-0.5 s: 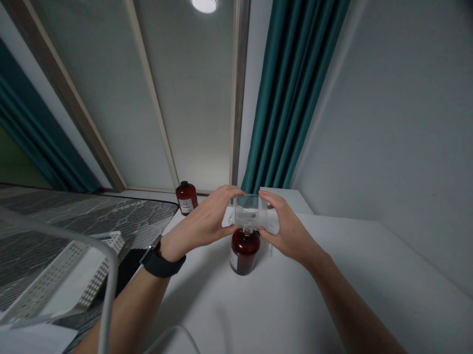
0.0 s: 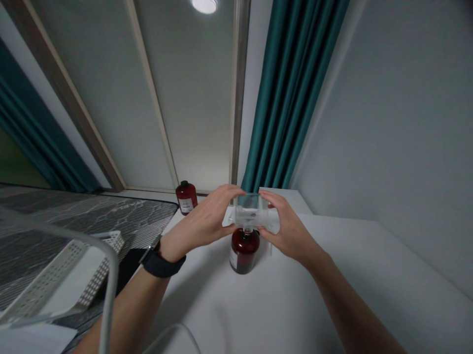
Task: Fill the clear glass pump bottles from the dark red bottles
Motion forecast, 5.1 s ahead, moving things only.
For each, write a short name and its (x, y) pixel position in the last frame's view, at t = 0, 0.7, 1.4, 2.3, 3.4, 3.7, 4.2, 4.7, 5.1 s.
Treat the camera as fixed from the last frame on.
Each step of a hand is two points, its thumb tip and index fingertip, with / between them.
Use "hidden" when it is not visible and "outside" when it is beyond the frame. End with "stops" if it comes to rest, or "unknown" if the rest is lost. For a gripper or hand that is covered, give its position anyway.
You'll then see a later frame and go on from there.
right hand: (260, 223)/(259, 194) (259, 223)/(259, 195) (261, 222)/(261, 197) (261, 222)/(263, 200) stops

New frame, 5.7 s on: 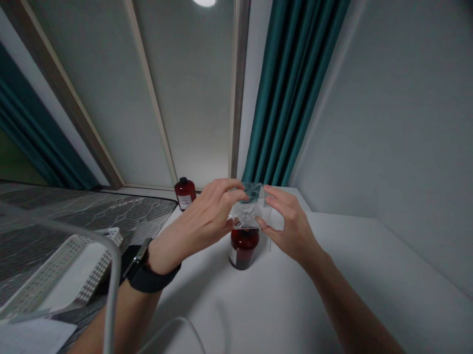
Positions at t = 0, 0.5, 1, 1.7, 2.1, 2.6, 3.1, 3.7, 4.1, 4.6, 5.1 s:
clear square glass bottle: (248, 206) (247, 206) (247, 205) (247, 206) (247, 206) (246, 206) (246, 205) (246, 207) (246, 209) (246, 204) (231, 201)
left hand: (235, 213)/(249, 201) (234, 212)/(248, 202) (231, 211)/(247, 202) (235, 211)/(246, 201) (234, 211)/(246, 202) (236, 210)/(247, 203) (234, 210)/(248, 202) (237, 216)/(249, 199) (238, 220)/(248, 195) (236, 218)/(242, 189) (228, 211)/(225, 182)
right hand: (260, 216)/(263, 201) (260, 216)/(263, 202) (259, 216)/(262, 202) (258, 216)/(261, 201) (259, 216)/(261, 202) (259, 216)/(262, 204) (259, 215)/(262, 203) (258, 217)/(260, 198) (259, 222)/(257, 193) (262, 219)/(260, 189) (273, 215)/(262, 203)

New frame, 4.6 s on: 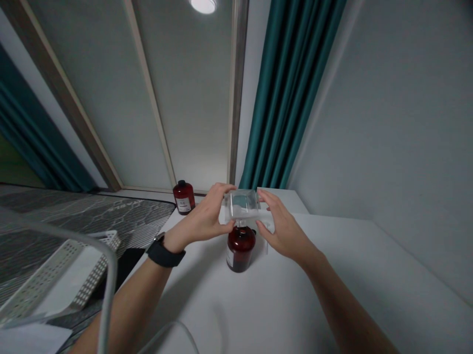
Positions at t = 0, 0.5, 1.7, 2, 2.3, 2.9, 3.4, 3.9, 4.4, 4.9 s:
clear square glass bottle: (243, 206) (229, 203) (206, 240) (204, 246) (204, 247) (200, 249) (201, 251) (214, 269) (239, 274) (239, 280)
dark red bottle: (240, 249) (240, 249) (240, 249) (237, 243) (236, 242) (228, 239) (228, 235) stops
left hand: (233, 219)/(240, 191) (226, 213)/(223, 185) (200, 235)/(202, 225) (199, 240)/(205, 230) (198, 240)/(204, 229) (196, 242)/(204, 234) (199, 244)/(204, 236) (208, 264)/(217, 249) (220, 271)/(224, 251) (229, 290)/(235, 266)
right hand: (259, 220)/(257, 191) (269, 216)/(258, 204) (248, 253)/(256, 228) (245, 250)/(252, 226) (247, 249)/(249, 226) (233, 245)/(231, 231) (233, 251)/(234, 233) (221, 281)/(224, 252) (247, 287)/(245, 251) (249, 299)/(244, 252)

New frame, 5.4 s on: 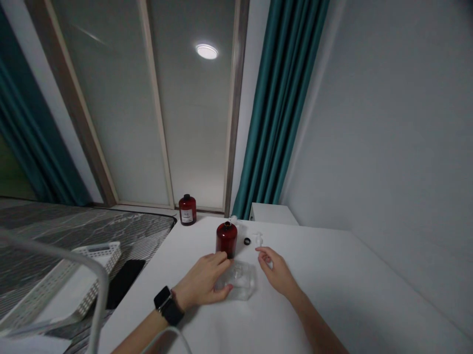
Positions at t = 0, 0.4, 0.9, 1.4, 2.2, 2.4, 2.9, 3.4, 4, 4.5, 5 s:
white pump head with tube: (259, 240) (259, 240) (259, 240) (259, 238) (265, 237) (261, 241) (256, 249) (251, 264) (248, 265) stops
left hand: (228, 287)/(233, 271) (215, 270)/(220, 262) (221, 273)/(225, 260) (226, 285)/(231, 262) (235, 285)/(235, 261) (236, 289)/(237, 258) (237, 288)/(236, 261) (237, 288)/(236, 261) (235, 284)/(238, 260) stops
right hand: (260, 257)/(255, 251) (264, 254)/(258, 249) (260, 253)/(254, 244) (258, 242)/(255, 238) (264, 238)/(265, 235) (261, 249)/(261, 245) (254, 261)/(254, 258) (246, 275)/(249, 242) (244, 272)/(246, 242) (248, 274)/(248, 240) (253, 277)/(246, 241)

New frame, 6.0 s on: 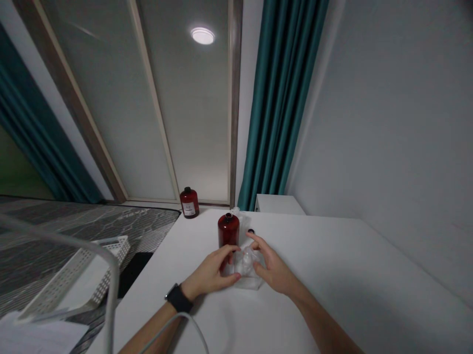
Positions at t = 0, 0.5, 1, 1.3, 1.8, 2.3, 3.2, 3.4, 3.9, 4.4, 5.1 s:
clear square glass bottle: (246, 269) (247, 269) (246, 270) (246, 268) (246, 267) (246, 267) (246, 268) (246, 268) (254, 258) (279, 234) (276, 229)
white pump head with tube: (248, 259) (247, 258) (247, 257) (247, 255) (246, 255) (247, 255) (247, 256) (247, 255) (255, 246) (283, 222) (280, 218)
left hand: (238, 276)/(240, 252) (239, 277)/(240, 253) (240, 276)/(242, 253) (240, 276)/(240, 253) (238, 275)/(240, 252) (237, 272)/(240, 250) (237, 273)/(240, 251) (238, 274)/(240, 251) (232, 258)/(235, 246) (232, 253)/(235, 255) (231, 257)/(233, 261)
right hand: (252, 263)/(247, 234) (249, 264)/(247, 233) (249, 263)/(246, 235) (246, 262)/(245, 237) (247, 261)/(246, 237) (248, 262)/(243, 241) (251, 259)/(245, 247) (250, 262)/(246, 244) (258, 270)/(255, 235) (277, 238)/(289, 216) (287, 232)/(288, 221)

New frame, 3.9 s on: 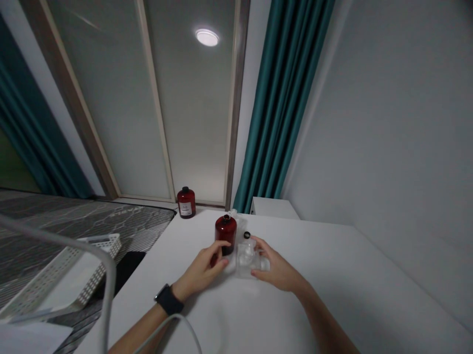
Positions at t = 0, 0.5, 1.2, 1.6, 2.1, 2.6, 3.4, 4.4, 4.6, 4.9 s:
clear square glass bottle: (250, 261) (275, 237) (272, 232) stops
dark red bottle: (225, 234) (225, 234) (225, 234) (225, 234) (226, 236) (226, 250) (225, 250) (240, 261) stops
white pump head with tube: (251, 248) (278, 225) stops
small black bottle cap: (247, 235) (247, 235) (247, 235) (247, 235) (247, 235) (247, 235) (246, 235) (260, 235) (255, 236) (244, 242)
left hand: (228, 259)/(231, 247) (228, 255)/(231, 256) (227, 258)/(228, 262) (220, 234)/(217, 218) (232, 239)/(230, 216) (232, 258)/(231, 226) (223, 253)/(228, 231) (236, 266)/(240, 241) (238, 267)/(242, 241) (237, 267)/(243, 244)
right hand: (253, 273)/(251, 238) (273, 241)/(285, 220) (283, 235)/(283, 225) (251, 254)/(241, 248) (253, 253)/(244, 246) (256, 253)/(247, 243) (250, 246)/(242, 234) (261, 237)/(261, 234) (258, 240)/(256, 235) (248, 247)/(244, 241)

